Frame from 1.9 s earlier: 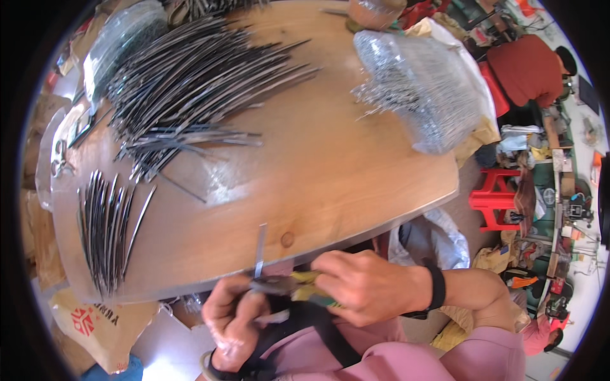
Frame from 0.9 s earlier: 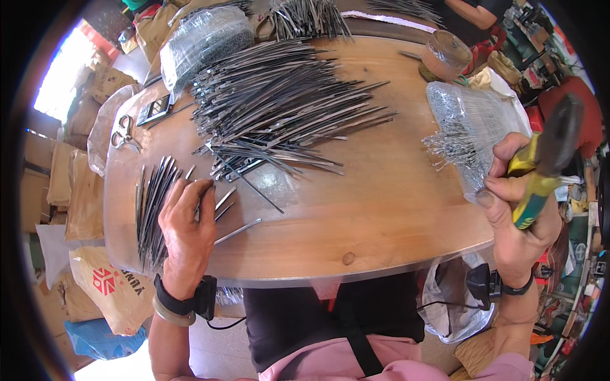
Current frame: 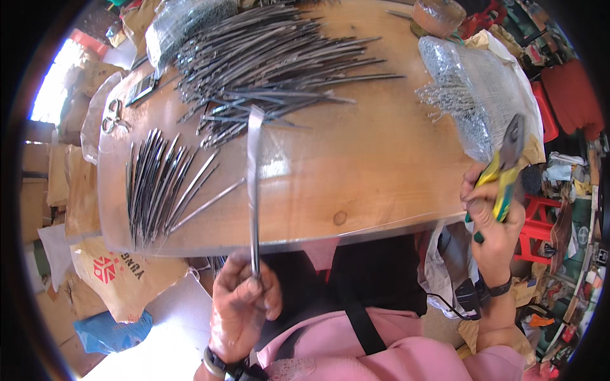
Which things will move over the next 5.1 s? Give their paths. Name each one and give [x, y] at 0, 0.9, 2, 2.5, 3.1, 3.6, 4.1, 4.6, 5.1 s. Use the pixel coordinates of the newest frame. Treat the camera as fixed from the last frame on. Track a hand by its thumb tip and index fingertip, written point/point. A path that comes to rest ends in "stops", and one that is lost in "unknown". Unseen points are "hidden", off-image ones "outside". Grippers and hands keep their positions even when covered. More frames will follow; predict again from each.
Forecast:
yellow and green pliers: [503, 168] [405, 209] [343, 264] [382, 265] [332, 266] [407, 119] [527, 141] [504, 190] [501, 180]
hinged metal umbrella rib: [254, 195] [291, 205] [332, 231] [393, 295] [296, 291] [208, 229] [220, 207] stops
hinged metal umbrella rib: hidden hidden hidden hidden hidden hidden hidden [249, 153] [272, 202]
thin silver wire: hidden hidden hidden hidden hidden hidden hidden [425, 201] [386, 251]
left hand: [255, 280]/[257, 262] [326, 279]/[323, 282] [351, 276]/[357, 279] [335, 271]/[340, 270] [297, 259]/[292, 265] [174, 248]/[170, 237] [214, 157]/[211, 137] [196, 209]/[200, 204] [331, 276]/[333, 262]
right hand: [471, 206]/[469, 198] [388, 270]/[394, 252] [386, 273]/[376, 259] [388, 299]/[383, 269] [358, 290]/[359, 266] [442, 147]/[440, 130] [495, 151]/[510, 151] [474, 218]/[478, 210] [463, 231]/[462, 216]

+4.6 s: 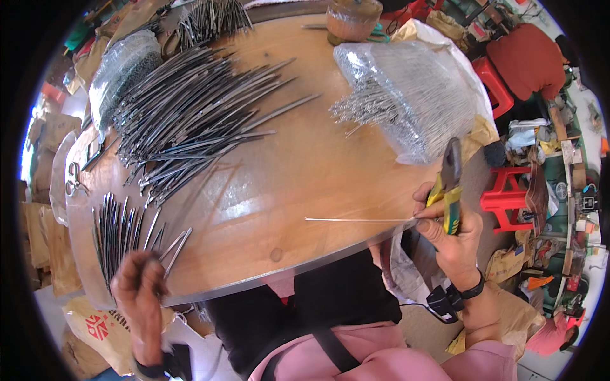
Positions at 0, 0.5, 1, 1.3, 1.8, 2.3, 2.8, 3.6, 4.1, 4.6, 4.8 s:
yellow and green pliers: [448, 189] [428, 189] [299, 260] [302, 263] [292, 315] [342, 286] [286, 298] [348, 142] [481, 152] [487, 147] [461, 124]
hinged metal umbrella rib: [189, 205] [211, 250] [270, 233] [271, 243] [294, 266] [340, 314] [259, 331] [184, 266] hidden hidden hidden
hinged metal umbrella rib: hidden hidden hidden hidden hidden hidden hidden hidden hidden [204, 188] [242, 210]
thin silver wire: [360, 220] [320, 281] [299, 290] [301, 293] hidden hidden hidden hidden hidden hidden hidden
left hand: [154, 265]/[156, 260] [278, 309]/[278, 296] [294, 316]/[289, 319] [285, 314]/[290, 307] [292, 303]/[301, 300] [293, 298]/[287, 293] [247, 299]/[234, 299] [156, 224]/[153, 213] [164, 198]/[161, 193] [181, 228]/[180, 230] [204, 256]/[203, 257]
right hand: [418, 226]/[423, 215] [394, 251]/[393, 233] [338, 265]/[326, 254] [347, 271]/[336, 259] [325, 304]/[327, 293] [354, 306]/[346, 292] [318, 319]/[313, 296] [383, 152]/[379, 141] [450, 158]/[463, 148] [451, 163]/[457, 151] [449, 143]/[457, 128]

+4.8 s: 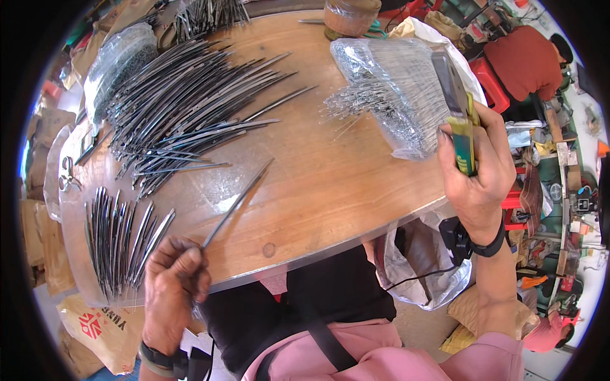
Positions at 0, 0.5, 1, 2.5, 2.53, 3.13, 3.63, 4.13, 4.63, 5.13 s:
yellow and green pliers: [459, 119] [488, 166] [421, 179] [278, 301] [276, 299] [342, 278] [269, 283] [288, 237] [278, 290] [317, 127]
hinged metal umbrella rib: [234, 205] [222, 216] [212, 227] [291, 254] [289, 254] [353, 313] [238, 300] [160, 277] [248, 296] [173, 267]
thin silver wire: hidden [413, 182] [325, 263] hidden hidden hidden hidden hidden hidden hidden
left hand: [195, 251]/[194, 253] [211, 327]/[202, 275] [264, 307]/[266, 290] [291, 302]/[300, 296] [290, 301]/[299, 296] [285, 296]/[278, 289] [228, 284]/[214, 286] [203, 298]/[202, 284] [229, 298]/[219, 293] [147, 297]/[140, 291]
right hand: [447, 139]/[455, 124] [478, 190]/[473, 178] [402, 238]/[398, 224] [326, 299]/[309, 290] [324, 298]/[309, 288] [354, 302]/[343, 284] [303, 305]/[301, 284] [294, 297]/[290, 255] [298, 320]/[295, 294] [362, 150]/[356, 135]

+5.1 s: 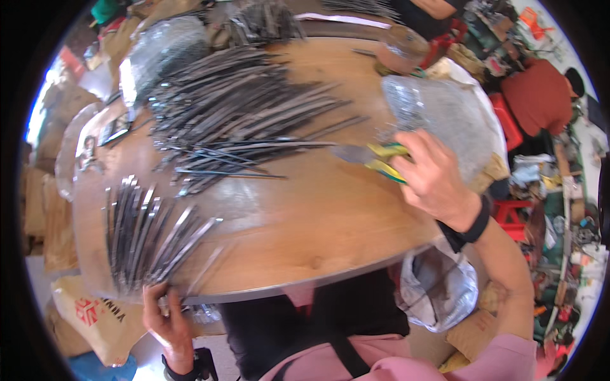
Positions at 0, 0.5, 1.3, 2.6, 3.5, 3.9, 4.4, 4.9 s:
yellow and green pliers: [374, 157] [531, 185] [440, 229] [327, 284] [376, 291] [341, 304] [375, 149] [543, 133]
hinged metal umbrella rib: hidden hidden [315, 248] [283, 263] [382, 308] [341, 315] [216, 269] [215, 268]
left hand: [170, 296]/[163, 289] [188, 186]/[191, 170] [318, 330]/[312, 290] [304, 324]/[314, 301] [334, 304]/[330, 300] [308, 306]/[300, 303] [179, 291]/[169, 283] [202, 197]/[202, 183]
right hand: [409, 182]/[408, 169] [472, 203]/[486, 203] [454, 248]/[448, 245] [368, 292]/[358, 279] [381, 317]/[374, 298] [365, 324]/[362, 304] [403, 177]/[404, 165] [480, 177]/[487, 161]

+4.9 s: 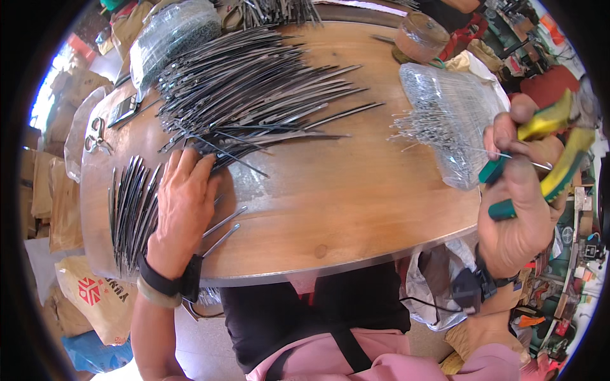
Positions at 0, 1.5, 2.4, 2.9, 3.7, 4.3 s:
yellow and green pliers: [567, 133] [418, 230] [419, 248] [338, 264] [376, 278] [294, 262]
hinged metal umbrella rib: hidden [329, 196] [279, 237] [297, 240] [367, 304] [239, 264]
thin silver wire: [496, 153] [345, 271] [360, 284] [336, 296] hidden hidden
left hand: [207, 178]/[207, 164] [328, 278]/[317, 238] [322, 310]/[324, 306] [310, 312]/[320, 301] [324, 291]/[324, 291] [248, 263]/[241, 264]
right hand: [498, 173]/[506, 157] [395, 268]/[391, 263] [396, 276]/[403, 259] [381, 280]/[374, 265] [380, 311]/[377, 285] [337, 292]/[337, 265]

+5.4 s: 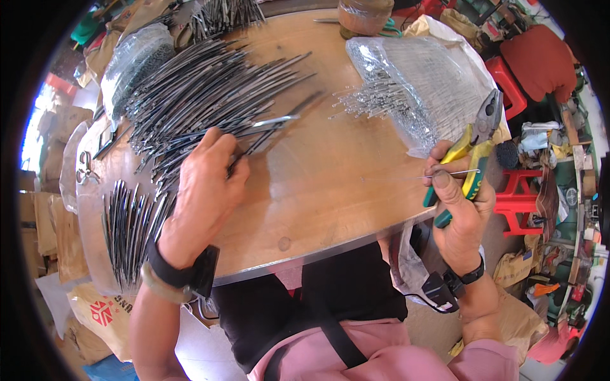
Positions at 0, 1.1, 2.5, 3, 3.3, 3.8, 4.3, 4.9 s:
yellow and green pliers: [474, 145] [401, 176] [392, 208] [291, 242] [290, 258] [307, 280] [332, 270] [309, 253]
hinged metal umbrella rib: [250, 127] [236, 205] [246, 209] [280, 221] [222, 253] [278, 248] [354, 289] [292, 266]
thin silver wire: [438, 174] [315, 254] [321, 260] [299, 274] [291, 288] hidden hidden hidden
left hand: [240, 161]/[234, 159] [281, 280]/[286, 241] [280, 292]/[278, 288] [287, 301]/[288, 297] [271, 294]/[282, 270] [288, 279]/[295, 277] [286, 278]/[286, 273] [244, 272]/[247, 271]
right hand: [434, 179]/[437, 167] [402, 214]/[397, 211] [366, 237]/[371, 222] [346, 252]/[328, 236] [348, 266]/[326, 251] [336, 270]/[326, 259] [344, 297]/[344, 272] [321, 287]/[315, 258]

